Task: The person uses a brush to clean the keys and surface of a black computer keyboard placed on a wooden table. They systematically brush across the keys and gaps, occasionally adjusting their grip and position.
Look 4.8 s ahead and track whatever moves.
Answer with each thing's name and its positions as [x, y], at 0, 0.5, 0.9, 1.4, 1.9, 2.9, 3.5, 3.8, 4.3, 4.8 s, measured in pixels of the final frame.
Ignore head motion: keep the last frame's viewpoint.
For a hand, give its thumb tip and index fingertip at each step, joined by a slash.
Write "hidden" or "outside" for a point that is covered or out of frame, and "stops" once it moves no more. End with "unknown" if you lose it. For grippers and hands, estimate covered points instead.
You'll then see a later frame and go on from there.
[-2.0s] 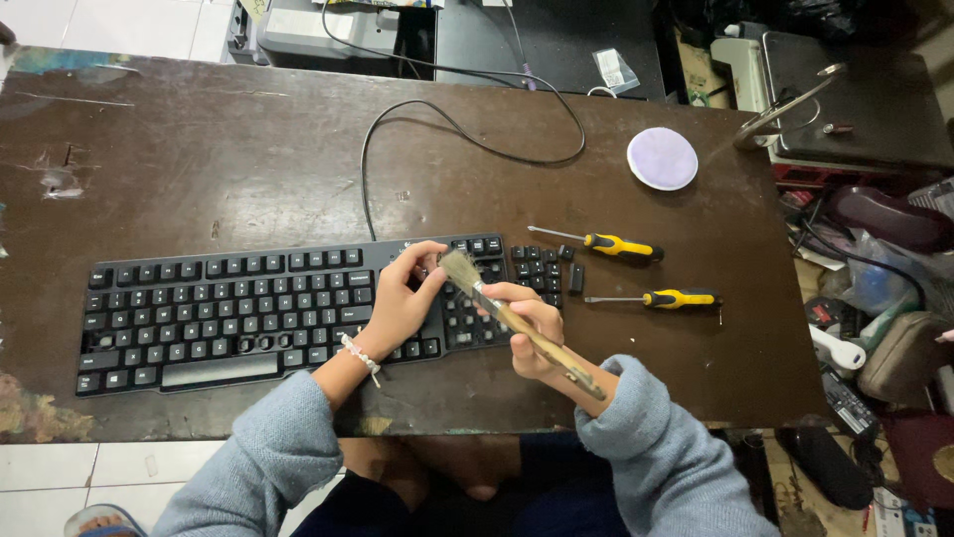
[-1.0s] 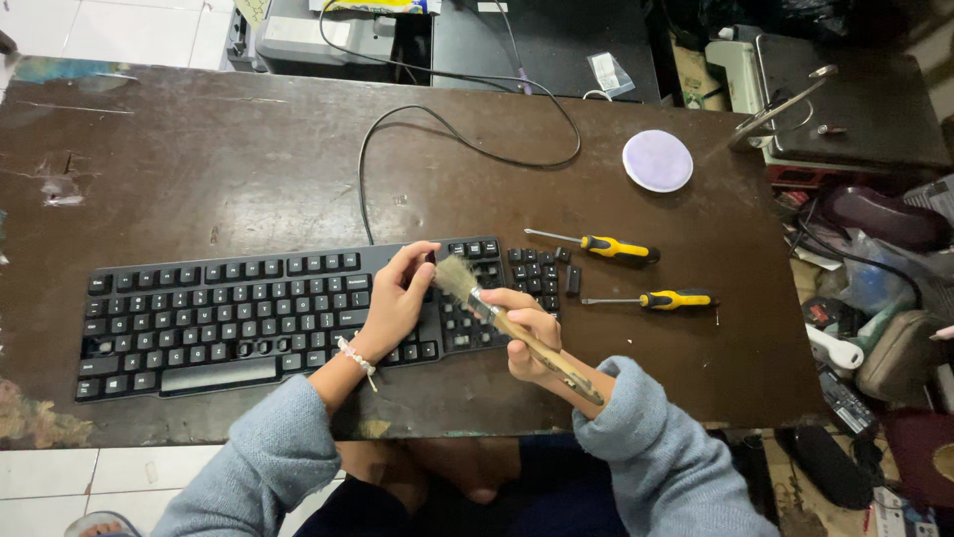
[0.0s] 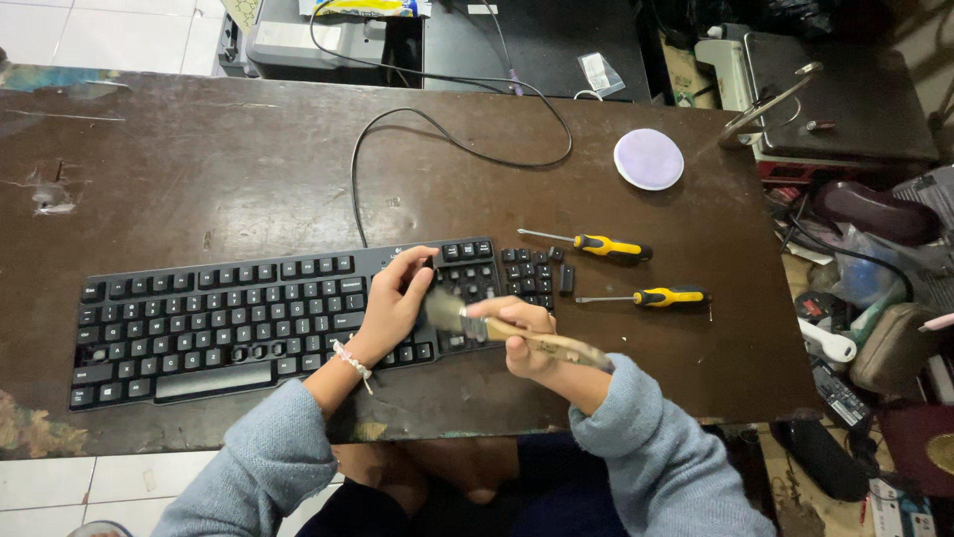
long black keycap: [426, 265] [428, 264] [428, 265] [429, 267] [429, 268] [444, 278] [440, 284] [438, 273] [443, 286] [440, 273]
left hand: [426, 269]/[435, 252] [427, 269]/[436, 251] [430, 266]/[443, 251] [421, 265]/[440, 263] [417, 267]/[438, 249] [440, 297]/[449, 255] [438, 304]/[452, 262] [438, 299]/[448, 254] [447, 298]/[453, 252] [448, 301]/[451, 258]
right hand: [519, 343]/[504, 316] [512, 343]/[503, 314] [509, 331]/[501, 308] [506, 339]/[501, 318] [500, 353]/[491, 326] [507, 327]/[504, 307] [505, 332]/[502, 316] [510, 346]/[504, 325] [506, 333]/[508, 311] [506, 354]/[500, 337]

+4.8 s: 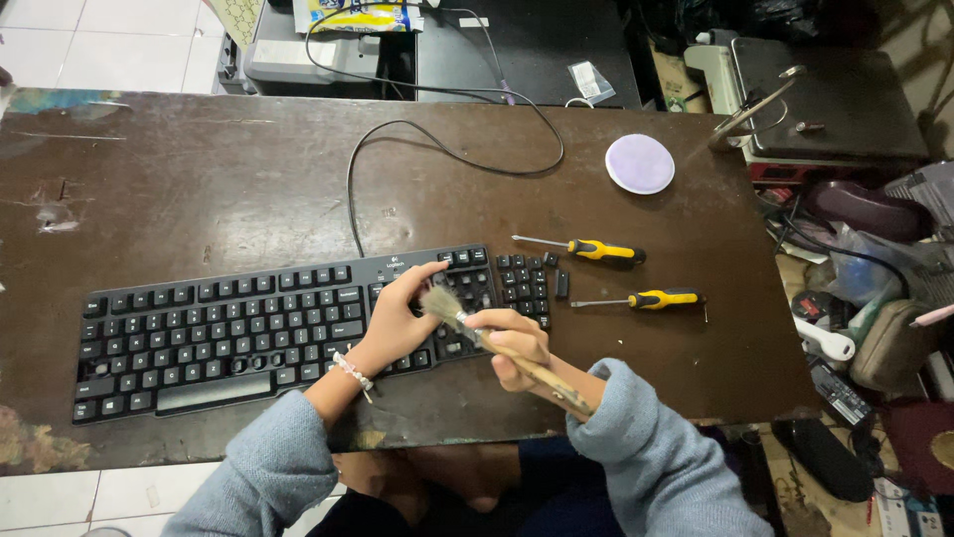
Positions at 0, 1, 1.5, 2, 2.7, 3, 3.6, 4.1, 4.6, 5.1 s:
wooden-handled paintbrush: [502, 351] [510, 331] [525, 317] [540, 297] [523, 300] [521, 298] [514, 316] stops
left hand: [444, 308]/[446, 266] [445, 312]/[447, 272] [448, 295]/[451, 269] [448, 303]/[442, 262] [454, 315]/[448, 267] [453, 313]/[445, 263] [442, 317]/[448, 265] [447, 311]/[453, 268] [438, 311]/[429, 275] [447, 308]/[434, 274]
right hand: [500, 359]/[494, 342] [503, 338]/[499, 321] [519, 319]/[513, 303] [545, 291]/[538, 278] [524, 293]/[518, 283] [522, 296]/[514, 284] [507, 315]/[502, 306] stops

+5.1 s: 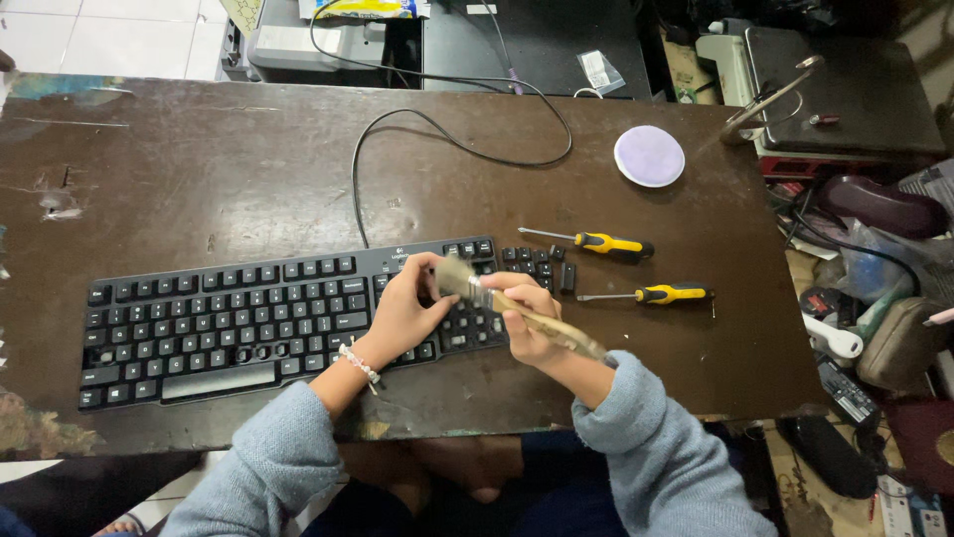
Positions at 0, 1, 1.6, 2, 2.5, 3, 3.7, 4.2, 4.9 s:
wooden-handled paintbrush: [517, 310] [519, 310] [535, 298] [557, 274] [562, 274] [558, 277] [557, 278] [557, 278] [569, 272]
long black keycap: [441, 285] [443, 285] [451, 281] [469, 314] [486, 323] [484, 323] [498, 331] hidden hidden
left hand: [452, 300]/[440, 266] [455, 302]/[443, 267] [458, 303]/[444, 265] [463, 329]/[476, 298] [491, 321]/[490, 309] [486, 329]/[482, 317] [499, 341]/[498, 325] [497, 346]/[502, 327] [490, 340]/[505, 329]
right hand: [508, 313]/[507, 297] [511, 314]/[508, 302] [523, 298]/[524, 289] [552, 267]/[553, 260] [554, 271]/[555, 259] [551, 273]/[549, 258] [551, 276]/[549, 259] [548, 277]/[546, 261] [565, 271]/[561, 256]

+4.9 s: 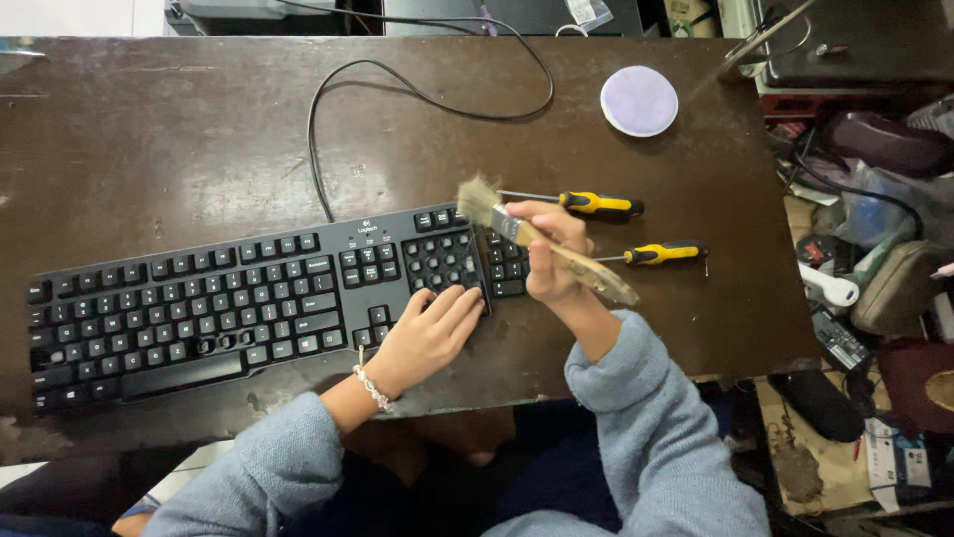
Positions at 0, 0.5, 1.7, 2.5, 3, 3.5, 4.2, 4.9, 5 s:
wooden-handled paintbrush: [544, 243] [553, 225] [484, 276] [570, 206] [511, 275] [506, 281] [511, 286] [524, 264] [526, 267]
long black keycap: hidden hidden [442, 290] [432, 278] [413, 260] stops
left hand: [464, 319]/[480, 305] [470, 323]/[479, 315] [460, 309]/[443, 268] [451, 296]/[439, 251] [434, 277]/[407, 239] [438, 283]/[420, 240] [429, 280]/[420, 239] stops
right hand: [539, 243]/[535, 225] [547, 238]/[555, 237] [459, 297]/[463, 303] [619, 204]/[574, 182] [501, 270]/[506, 256] [483, 270]/[482, 266] [485, 275]/[485, 274] [506, 249]/[515, 233] [506, 253]/[514, 234]

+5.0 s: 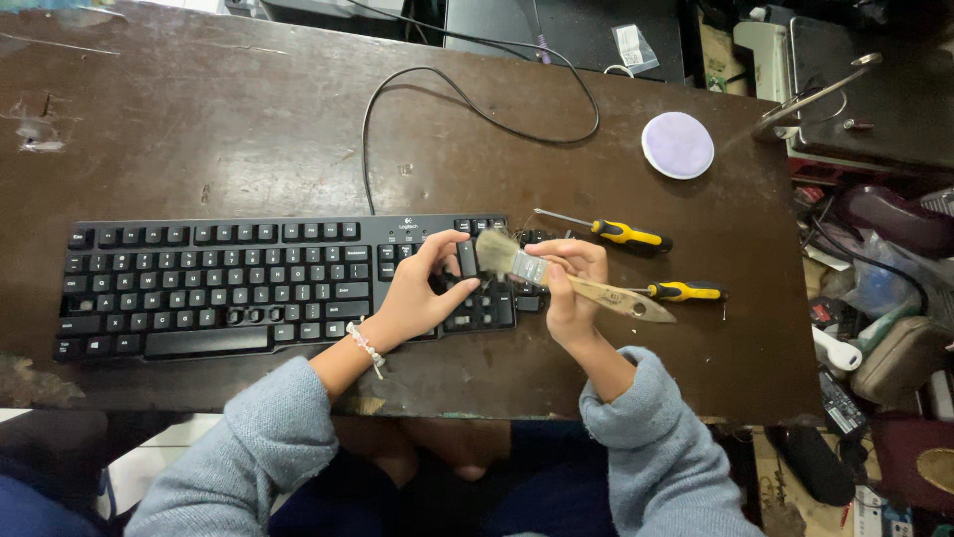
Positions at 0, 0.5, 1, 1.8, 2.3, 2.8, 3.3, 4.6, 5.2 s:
wooden-handled paintbrush: [571, 282] [559, 295] [577, 283] [567, 300] [568, 301] [550, 319] [535, 336] [536, 339] [541, 320]
right hand: [555, 266]/[563, 250] [544, 283]/[550, 265] [572, 272]/[579, 255] [549, 284]/[559, 267] [548, 285]/[553, 266] [526, 308]/[546, 293] [511, 323]/[524, 315] [508, 333]/[520, 317] [519, 313]/[539, 297]

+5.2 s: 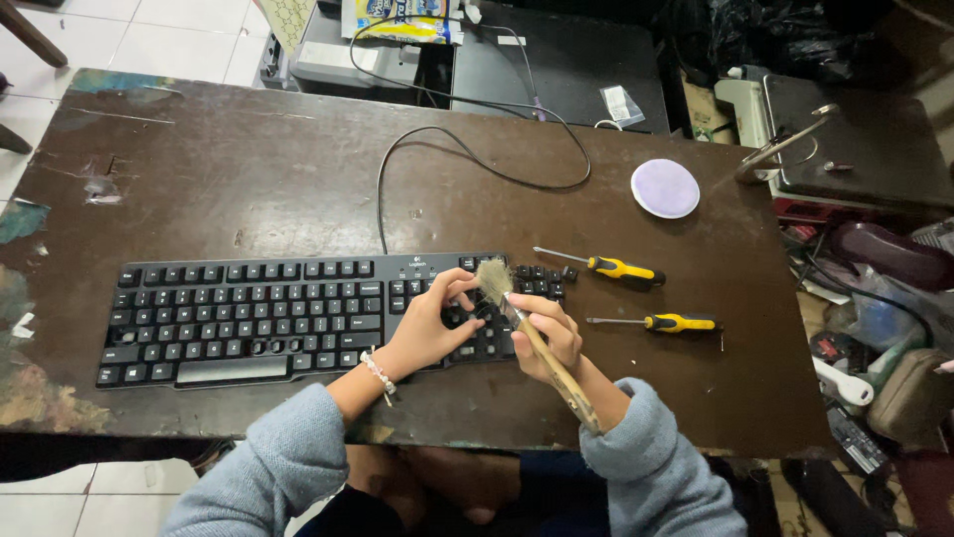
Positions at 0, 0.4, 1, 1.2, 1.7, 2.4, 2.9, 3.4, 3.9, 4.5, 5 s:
wooden-handled paintbrush: [535, 343] [536, 344] [535, 345] [536, 349] [541, 346] [541, 348] [541, 348] [542, 347] [544, 336] [558, 325] [572, 318]
right hand: [515, 338]/[533, 322] [515, 340]/[532, 320] [515, 344]/[530, 324] [515, 345]/[528, 324] [523, 342]/[541, 321] [526, 345]/[540, 322] [525, 345]/[537, 323] [522, 343]/[533, 321] [524, 331]/[541, 309] [540, 321]/[559, 298] [555, 313]/[568, 289]

